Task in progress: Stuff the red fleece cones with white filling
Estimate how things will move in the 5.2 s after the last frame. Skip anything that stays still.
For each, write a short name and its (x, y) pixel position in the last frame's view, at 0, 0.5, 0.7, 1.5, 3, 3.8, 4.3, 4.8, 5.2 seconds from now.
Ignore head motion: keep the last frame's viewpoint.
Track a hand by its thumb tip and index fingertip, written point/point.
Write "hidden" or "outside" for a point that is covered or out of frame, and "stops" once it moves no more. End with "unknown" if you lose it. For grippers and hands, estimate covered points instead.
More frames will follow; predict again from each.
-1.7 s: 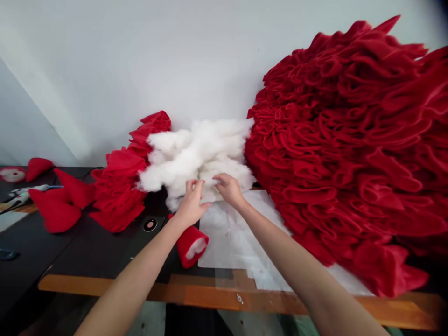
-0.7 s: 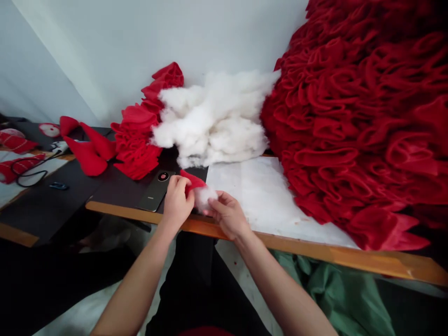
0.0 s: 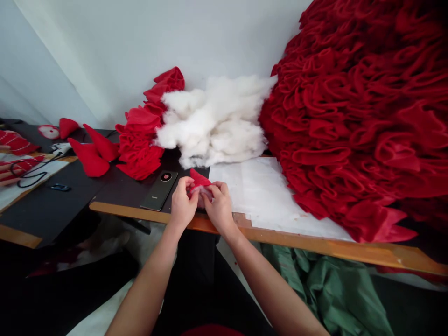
stuffed red fleece cone: (199, 184) (199, 185) (200, 183) (198, 182) (200, 183) (201, 184) (202, 187) (213, 181) (209, 183)
left hand: (196, 190)/(193, 183) (189, 192)/(189, 186) (188, 191)/(190, 185) (196, 192)/(189, 183) (205, 184)/(194, 179) (208, 186)/(202, 182) unknown
right hand: (206, 193)/(204, 190) (210, 191)/(211, 194) (207, 191)/(210, 179) (206, 186)/(204, 181) (216, 180)/(209, 174) (209, 184)/(208, 177) (211, 183)/(210, 175) (227, 178)/(222, 172) (238, 188)/(236, 177)

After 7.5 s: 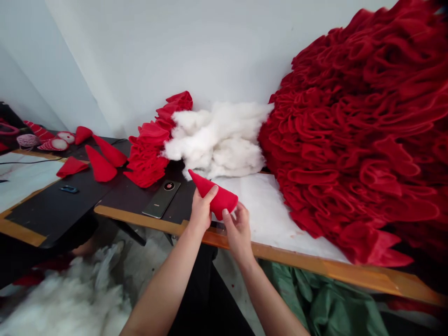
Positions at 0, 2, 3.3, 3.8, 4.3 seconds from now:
stuffed red fleece cone: (217, 197) (207, 207) (212, 209) stops
left hand: (216, 185)/(210, 183) (202, 186)/(208, 190) (220, 197)/(221, 198) (195, 188)/(213, 190) (194, 188)/(207, 189)
right hand: (225, 209)/(229, 202) (210, 219)/(208, 197) (204, 222)/(219, 189) (206, 226)/(213, 189) (207, 227)/(213, 190)

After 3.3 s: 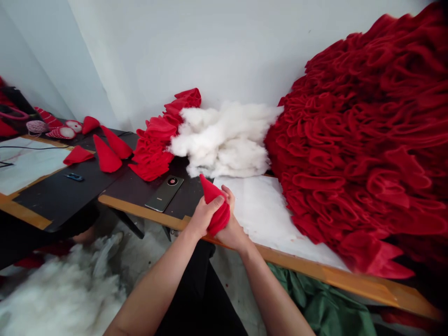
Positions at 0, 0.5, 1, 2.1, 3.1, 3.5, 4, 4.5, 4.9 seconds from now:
stuffed red fleece cone: (216, 206) (214, 207) (213, 207) (218, 199) (234, 206) (235, 203) (233, 203) (232, 205) (237, 189)
left hand: (226, 195)/(226, 196) (201, 184)/(218, 188) (199, 184)/(211, 187) (216, 185)/(211, 182) (223, 214)/(221, 214) (222, 215)/(229, 211) (229, 213)/(229, 215) (225, 214)/(225, 214) (230, 204)/(221, 194)
right hand: (207, 219)/(224, 187) (209, 223)/(218, 187) (209, 223)/(218, 188) (246, 202)/(241, 187) (244, 220)/(242, 216) (243, 218)/(237, 212) (240, 220)/(234, 208) (241, 212)/(238, 202) (249, 208)/(245, 199)

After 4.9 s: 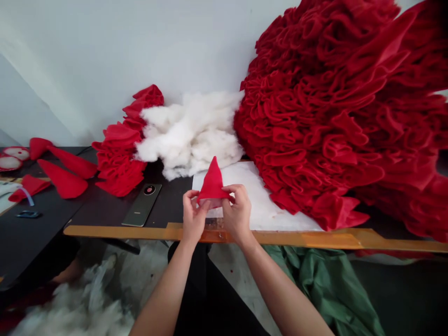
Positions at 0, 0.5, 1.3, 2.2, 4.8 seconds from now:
stuffed red fleece cone: (213, 184) (210, 192) (213, 198) (215, 190) (65, 189)
left hand: (209, 201)/(199, 193) (200, 207)/(204, 205) (205, 211)/(202, 210) (207, 212)/(202, 200) (87, 197)/(54, 195)
right hand: (228, 200)/(221, 192) (216, 196)/(217, 183) (219, 189)/(210, 184) (213, 196)/(212, 189) (205, 214)/(209, 201)

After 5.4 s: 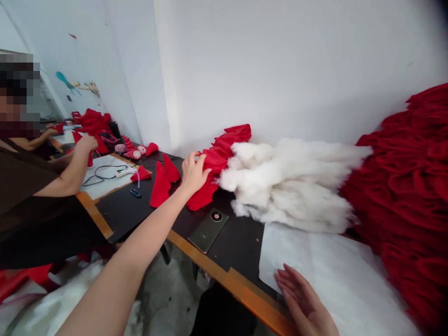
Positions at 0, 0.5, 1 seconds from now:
empty red fleece cone: (211, 163) (245, 183) (262, 280)
left hand: (207, 172)/(205, 160) (235, 178)/(243, 177) (246, 271)/(263, 264)
right hand: (285, 286)/(284, 270) (300, 284)/(295, 270) (232, 188)/(229, 166)

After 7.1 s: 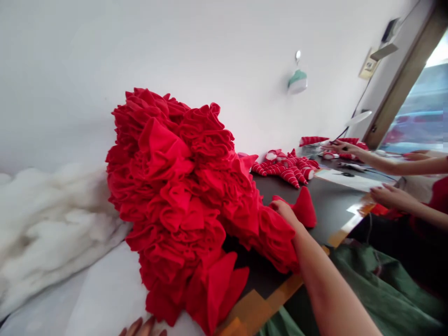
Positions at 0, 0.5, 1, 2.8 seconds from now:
stuffed red fleece cone: hidden (285, 210) outside (326, 213)

